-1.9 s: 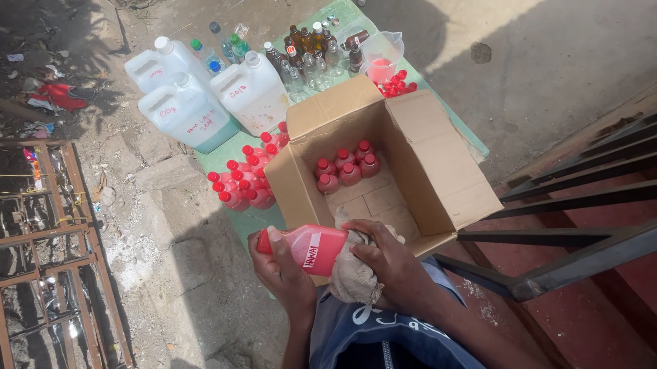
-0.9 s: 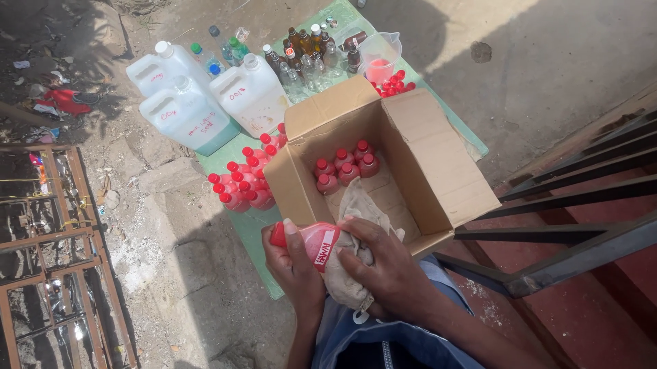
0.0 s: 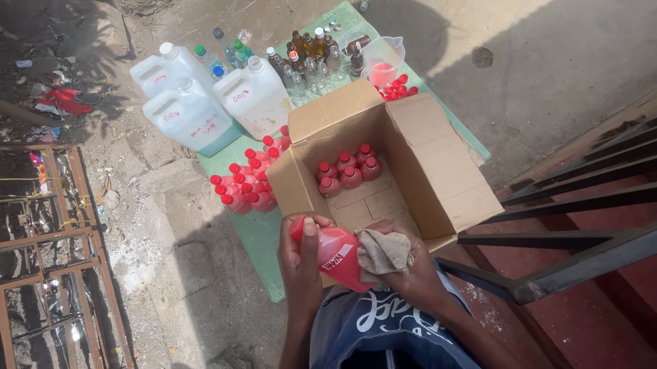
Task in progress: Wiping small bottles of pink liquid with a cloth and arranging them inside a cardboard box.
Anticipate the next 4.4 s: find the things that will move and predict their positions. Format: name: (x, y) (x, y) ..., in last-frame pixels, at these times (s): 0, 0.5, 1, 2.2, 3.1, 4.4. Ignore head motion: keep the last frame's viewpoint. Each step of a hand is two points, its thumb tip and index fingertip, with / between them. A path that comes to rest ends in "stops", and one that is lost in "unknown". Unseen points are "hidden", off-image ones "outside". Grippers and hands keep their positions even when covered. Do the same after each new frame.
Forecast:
small bottle of pink liquid with red cap: (335, 255) (333, 255) (330, 269) (322, 247) (310, 251) (282, 252)
beige wiping cloth: (383, 252) (366, 274) (374, 252) (368, 265) (351, 272) (320, 244)
left hand: (308, 223)/(321, 224) (331, 236)/(343, 219) (283, 240)/(314, 246) (283, 232)/(305, 231) (273, 227)/(295, 233) (236, 245)/(260, 243)
right hand: (361, 263)/(364, 233) (348, 285)/(345, 250) (358, 260)/(353, 246) (345, 287)/(357, 238) (356, 295)/(322, 280) (334, 286)/(306, 282)

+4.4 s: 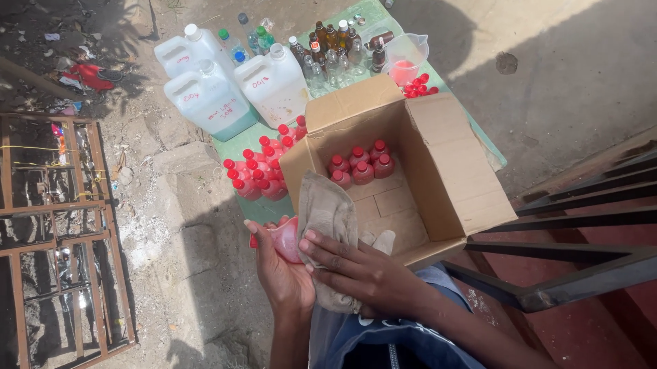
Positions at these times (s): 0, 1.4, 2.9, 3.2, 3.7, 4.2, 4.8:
small bottle of pink liquid with red cap: (292, 241) (305, 260) (307, 261) (305, 262) (311, 264) (295, 258) (289, 251)
beige wiping cloth: (331, 236) (367, 273) (372, 275) (372, 281) (354, 281) (363, 285) (359, 257)
left hand: (247, 229)/(271, 230) (259, 254)/(290, 246) (273, 256)/(283, 255) (272, 254)/(282, 256) (294, 249)/(302, 253) (259, 247)/(267, 247) (257, 250)/(262, 246)
right hand: (341, 279)/(313, 272) (343, 292)/(345, 248) (349, 287)/(342, 254) (353, 293)/(342, 265) (336, 288)/(325, 256) (351, 293)/(338, 258) (332, 272)/(333, 225)

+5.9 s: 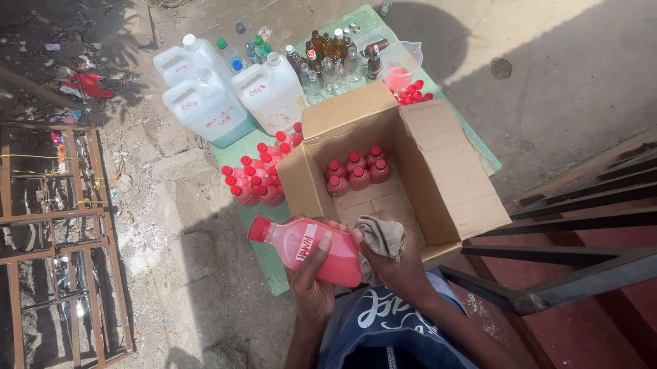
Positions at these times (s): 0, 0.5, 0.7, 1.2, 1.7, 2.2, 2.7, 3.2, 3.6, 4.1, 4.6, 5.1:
small bottle of pink liquid with red cap: (313, 249) (350, 306) (350, 308) (348, 255) (338, 274) (340, 254) (369, 227) (345, 206) (338, 203) (337, 206) (334, 197) (334, 197)
beige wiping cloth: (381, 240) (337, 259) (344, 280) (349, 233) (351, 244) (356, 252) (399, 214) (350, 190) (337, 187) (335, 194) (356, 204) (412, 248)
left hand: (327, 239)/(313, 218) (358, 303)/(360, 253) (372, 306)/(377, 296) (357, 270)/(360, 241) (363, 281)/(366, 258) (345, 257)/(340, 238) (363, 259)/(318, 210) (350, 267)/(312, 220) (335, 277)/(306, 218) (337, 272)/(309, 218) (332, 253)/(302, 218) (249, 214)/(243, 211)
right hand: (353, 233)/(356, 228) (326, 324)/(300, 242) (322, 288)/(310, 281) (324, 241)/(332, 222) (327, 257)/(327, 246) (360, 265)/(347, 232) (384, 229)/(390, 211) (350, 201)/(356, 189) (333, 199)/(346, 185) (326, 209)/(336, 191) (344, 202)/(345, 193) (414, 243)/(420, 232)

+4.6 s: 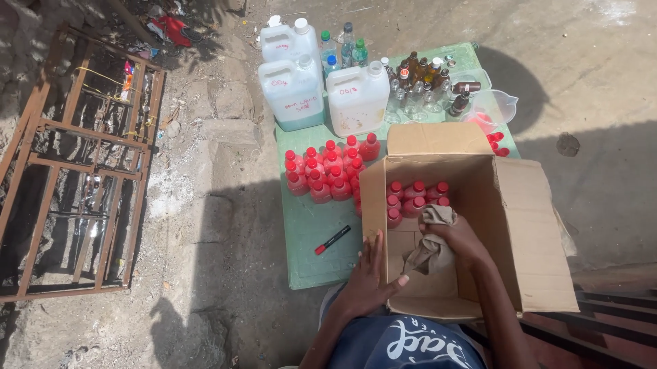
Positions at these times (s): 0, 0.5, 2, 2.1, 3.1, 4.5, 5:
beige wiping cloth: (433, 236) (482, 301) (451, 248) (441, 263) (437, 292) (441, 308) (453, 298)
small bottle of pink liquid with red cap: (320, 192) (320, 192) (326, 244) (335, 246) (355, 255) (376, 278) (382, 254)
left hand: (407, 277)/(380, 231) (312, 205)/(305, 200) (273, 240)/(299, 226) (285, 246)/(312, 234) (327, 239)/(357, 243) (421, 256)/(423, 264) (401, 267)/(399, 220)
right hand: (422, 229)/(423, 220) (487, 297)/(497, 288) (458, 275)/(456, 242) (428, 295)/(435, 245) (422, 328)/(408, 296) (421, 333)/(402, 270) (445, 289)/(425, 259)

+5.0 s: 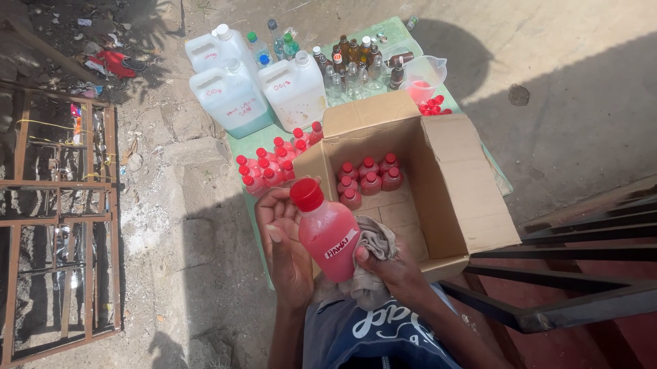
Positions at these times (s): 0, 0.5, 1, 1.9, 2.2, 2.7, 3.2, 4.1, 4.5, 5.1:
beige wiping cloth: (373, 256) (366, 246) (366, 220) (364, 230) (342, 237) (356, 238) (364, 259) (387, 251) (357, 256) (385, 249)
small bottle of pink liquid with red cap: (327, 235) (310, 225) (339, 241) (325, 236) (324, 229) (332, 244) (330, 222) (356, 230) (331, 229) (349, 247)
left hand: (273, 234)/(289, 193) (274, 224)/(296, 209) (315, 225)/(352, 227) (296, 234)/(312, 248) (299, 234)/(312, 256) (303, 234)/(321, 248) (308, 218)/(328, 215) (332, 226)/(345, 223) (307, 225)/(342, 216) (321, 242)/(348, 224)
right hand: (358, 249)/(349, 227) (347, 248)/(345, 240) (343, 243)/(337, 201) (342, 226)/(365, 237) (321, 250)/(318, 222) (342, 240)/(336, 211) (347, 262)/(347, 228) (359, 247)/(365, 221) (345, 267)/(339, 242) (371, 247)/(385, 208)

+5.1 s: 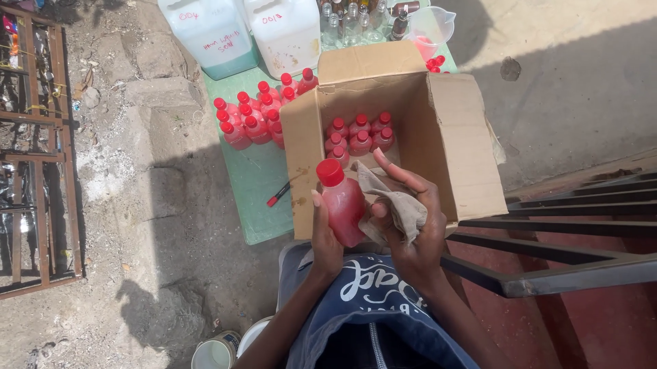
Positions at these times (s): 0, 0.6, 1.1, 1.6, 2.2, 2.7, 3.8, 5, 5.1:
beige wiping cloth: (392, 208) (346, 233) (362, 225) (366, 219) (338, 233) (412, 170) (354, 206) (348, 256) (343, 258)
small bottle of pink liquid with red cap: (343, 205) (313, 202) (328, 201) (335, 200) (332, 191) (340, 204) (323, 200) (314, 265) (313, 273)
left hand: (314, 197)/(343, 181) (278, 193)/(325, 181) (290, 182)/(323, 171) (303, 185)/(333, 174) (334, 203)/(310, 180) (314, 193)/(332, 178) (298, 189)/(316, 158) (343, 280)/(343, 265) (343, 284)/(335, 271)
right hand: (377, 205)/(395, 163) (357, 237)/(338, 221) (362, 232)/(356, 206) (358, 218)/(356, 192) (349, 226)/(327, 213) (407, 166)/(425, 127) (346, 189)/(332, 175) (338, 242)/(343, 245) (339, 243)/(348, 246)

